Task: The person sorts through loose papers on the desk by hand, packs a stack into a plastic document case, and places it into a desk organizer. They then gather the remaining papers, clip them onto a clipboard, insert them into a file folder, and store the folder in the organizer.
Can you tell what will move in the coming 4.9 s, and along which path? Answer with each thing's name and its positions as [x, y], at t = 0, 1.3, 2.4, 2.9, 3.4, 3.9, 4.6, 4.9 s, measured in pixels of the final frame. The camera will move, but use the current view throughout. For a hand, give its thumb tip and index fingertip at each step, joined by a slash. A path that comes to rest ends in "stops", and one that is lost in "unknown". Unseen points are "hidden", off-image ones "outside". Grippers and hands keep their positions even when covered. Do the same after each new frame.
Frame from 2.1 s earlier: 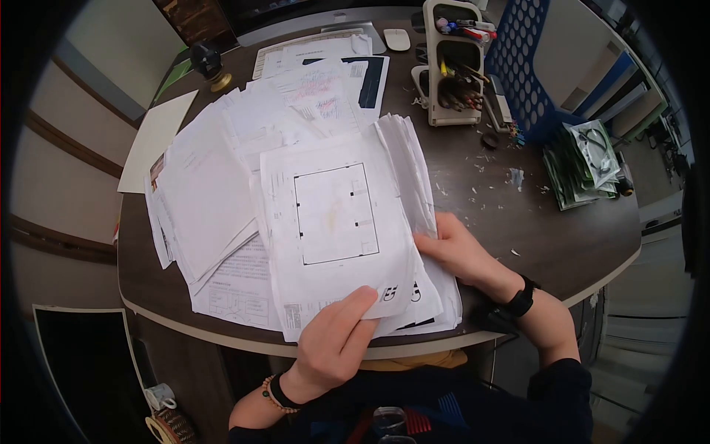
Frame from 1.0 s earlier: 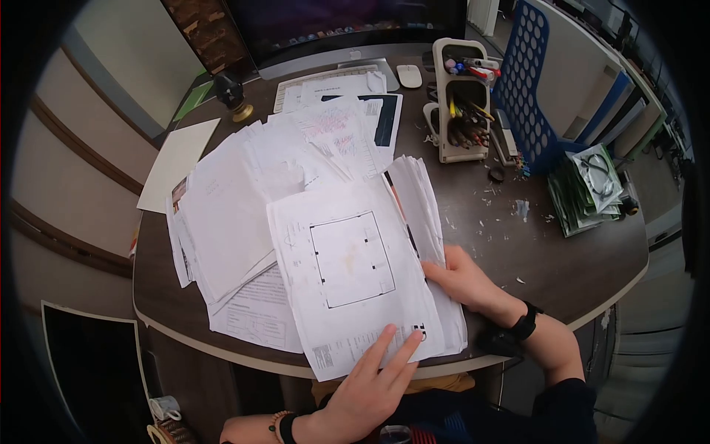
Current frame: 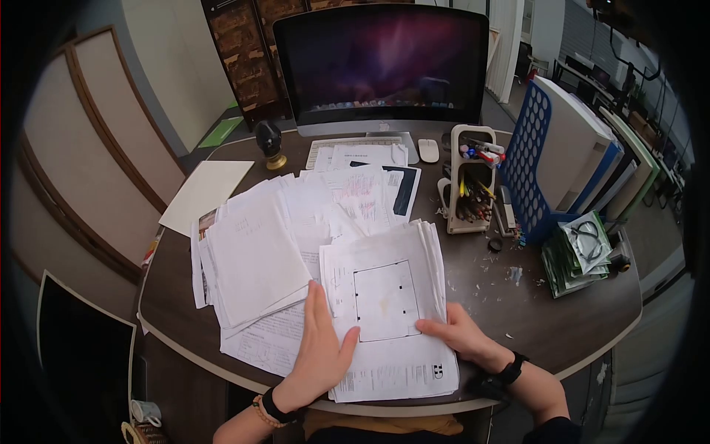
thick stack of papers: [386, 309] [432, 334] [395, 291] [389, 303] [389, 304] [389, 304] [389, 304] [404, 304]
floor plan sheet: [385, 311] hidden [397, 290] [391, 302] [391, 302] [391, 302] [390, 302] [403, 300]
white sheet with three short handwritten lines: [255, 255] [255, 255] [255, 255] [254, 257] [255, 251] [255, 251] [257, 252] [309, 288]
left hand: [354, 331]/[319, 291] [381, 337]/[379, 312] [282, 308]/[263, 279] [276, 308]/[263, 283] [248, 282]/[247, 292] [240, 279]/[247, 297] [266, 301]/[265, 283] [305, 338]/[311, 307]
right hand: [419, 324]/[412, 321] [456, 332]/[457, 303] [426, 303]/[418, 295] [419, 312]/[413, 309] stops

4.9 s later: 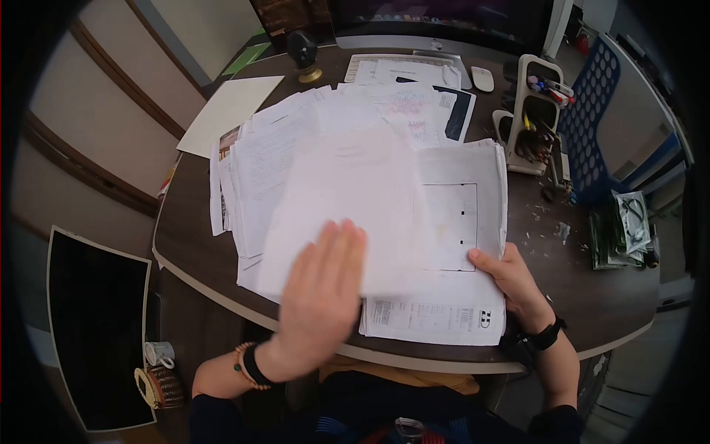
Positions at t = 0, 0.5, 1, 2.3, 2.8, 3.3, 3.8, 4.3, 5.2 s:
thick stack of papers: [455, 242] [436, 247] [437, 244] [441, 210] [436, 242] stops
white sheet with three short handwritten lines: [349, 211] [434, 246] [436, 244] [443, 214] [435, 242] [432, 244] [434, 242] hidden hidden
printed text sheet: [266, 172] [266, 172] [266, 172] [266, 172] [266, 172] [265, 168] [284, 170] [449, 231] [444, 239]
left hand: [342, 275]/[354, 235] [427, 334]/[441, 302] [439, 341]/[452, 300] [397, 330]/[370, 286] [303, 238]/[286, 200] [287, 225]/[283, 212] [261, 203]/[261, 207] [434, 331]/[438, 322] [421, 344]/[423, 278]
right hand: [472, 253]/[461, 250] [476, 251]/[464, 253] [472, 252]/[461, 249] [492, 280]/[482, 245] [473, 254]/[466, 243] [472, 254]/[466, 242] [473, 255]/[466, 242] [479, 250]/[466, 243] [472, 257]/[464, 244]

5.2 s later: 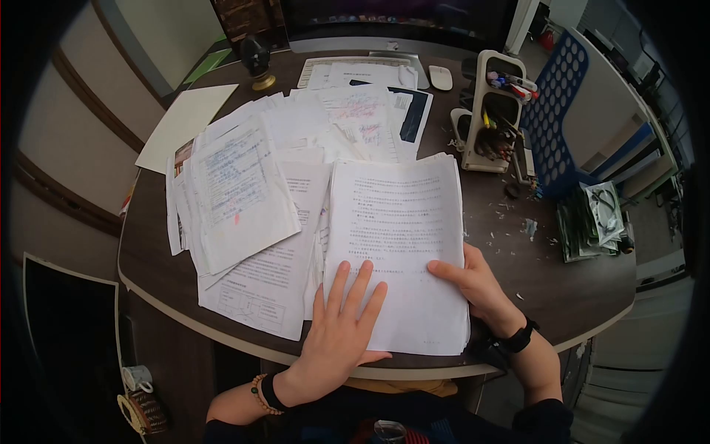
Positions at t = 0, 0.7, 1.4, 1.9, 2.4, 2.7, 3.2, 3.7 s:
thick stack of papers: [396, 253] [392, 255] [392, 255] [420, 256] [406, 239] [396, 235] [390, 254] [405, 226]
table form with blue handwriting: [241, 189] [234, 189] [240, 182] [386, 249] [423, 238] [409, 236] [390, 251] [410, 224]
left hand: [388, 356]/[381, 290] [261, 245]/[258, 235] [258, 239]/[257, 236] [399, 349]/[409, 338] [422, 357]/[435, 343] [410, 353]/[424, 336] [413, 359]/[415, 333] [276, 258]/[266, 221]
right hand: [433, 264]/[424, 250] [431, 265]/[424, 249] [433, 265]/[424, 248] [440, 262]/[431, 249] [456, 270]/[451, 247] [448, 273]/[438, 250] [448, 245]/[424, 245] [449, 254]/[437, 238]

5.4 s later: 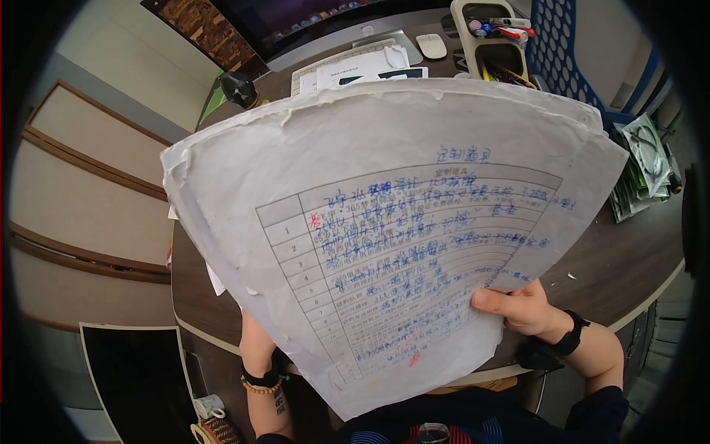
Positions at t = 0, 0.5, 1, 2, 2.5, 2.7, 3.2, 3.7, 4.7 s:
thick stack of papers: hidden hidden hidden hidden [396, 236] [396, 237] [411, 259] [431, 265] [413, 266]
sheet with red highlighted lines: hidden hidden hidden hidden hidden hidden [246, 201] [387, 271] [412, 265]
left hand: [289, 293]/[274, 271] [286, 293]/[273, 273] [285, 294]/[274, 275] [284, 298]/[275, 281] [284, 297]/[276, 280] [284, 298]/[276, 281] [253, 274]/[251, 278] [398, 358]/[390, 369] [357, 347]/[339, 318]

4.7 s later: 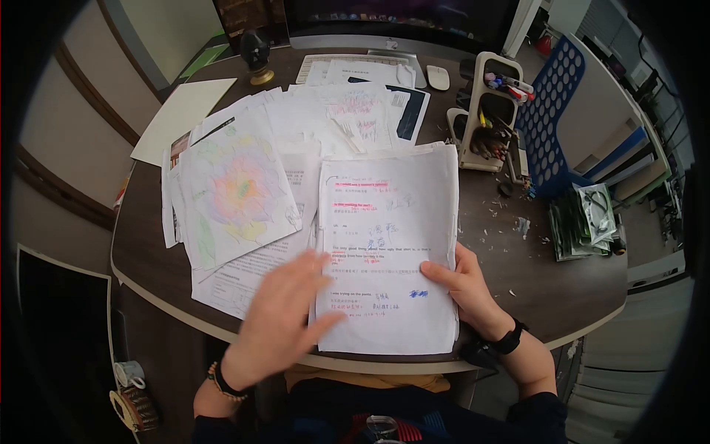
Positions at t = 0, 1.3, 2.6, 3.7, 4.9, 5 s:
colored flower drawing: [238, 186] [228, 185] [385, 250] [383, 250] hidden hidden
car screenshot printout: hidden [256, 229] [256, 229] [202, 196] [437, 232] [445, 225]
left hand: [331, 314]/[322, 281] [234, 240]/[236, 225] [377, 341]/[391, 321] [201, 217]/[204, 216] [339, 228]/[329, 207] [315, 205]/[304, 185]
right hand: [424, 265]/[419, 244] [430, 260]/[426, 239] [443, 244]/[426, 234] [427, 262]/[431, 230] [483, 220]/[471, 215] [497, 211]/[486, 204]

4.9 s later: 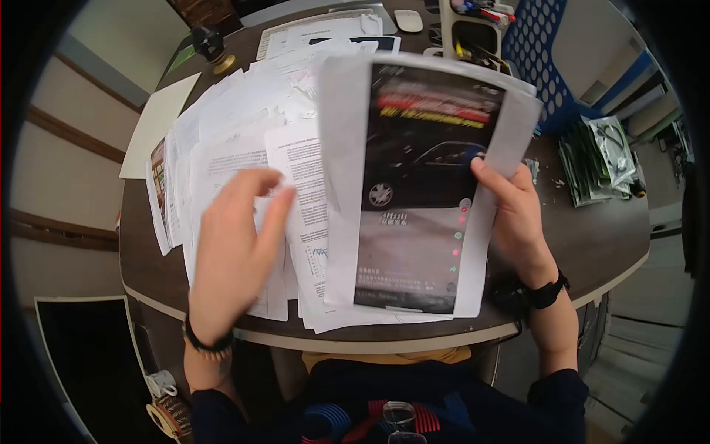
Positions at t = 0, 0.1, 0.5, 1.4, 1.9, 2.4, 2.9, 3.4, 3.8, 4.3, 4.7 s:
car screenshot printout: [422, 189] [430, 178] [567, 177] [419, 182] [564, 211] [471, 175] [400, 210] [378, 216] [369, 215] stops
printed sheet with line graphs: [305, 211] [305, 211] [357, 214] [293, 263] hidden hidden hidden hidden hidden hidden hidden
printed sheet with blank table: hidden hidden hidden [301, 156] [371, 182] [363, 205] [363, 205] hidden hidden hidden hidden
printed sheet with pie chart: [227, 172] [227, 172] [227, 172] [227, 172] [227, 172] [227, 172] [227, 172] [225, 228] [231, 256] [373, 225] [413, 207]
left hand: [293, 205]/[281, 183] [274, 183]/[260, 163] [288, 169]/[282, 142] [292, 183]/[300, 195] [281, 159]/[296, 172] [297, 179]/[286, 154] [217, 291]/[200, 259] [253, 319]/[255, 298] [284, 334]/[289, 322] [404, 378]/[409, 345] [351, 341]/[333, 274]
right hand: [475, 166]/[459, 163] [491, 153]/[476, 147] [524, 142]/[481, 142] [482, 148]/[466, 156] [527, 143]/[512, 139] [471, 152]/[458, 148] [451, 169]/[452, 143] [436, 185]/[445, 135] [442, 205]/[414, 200] [434, 220]/[420, 193] [462, 173]/[453, 160]

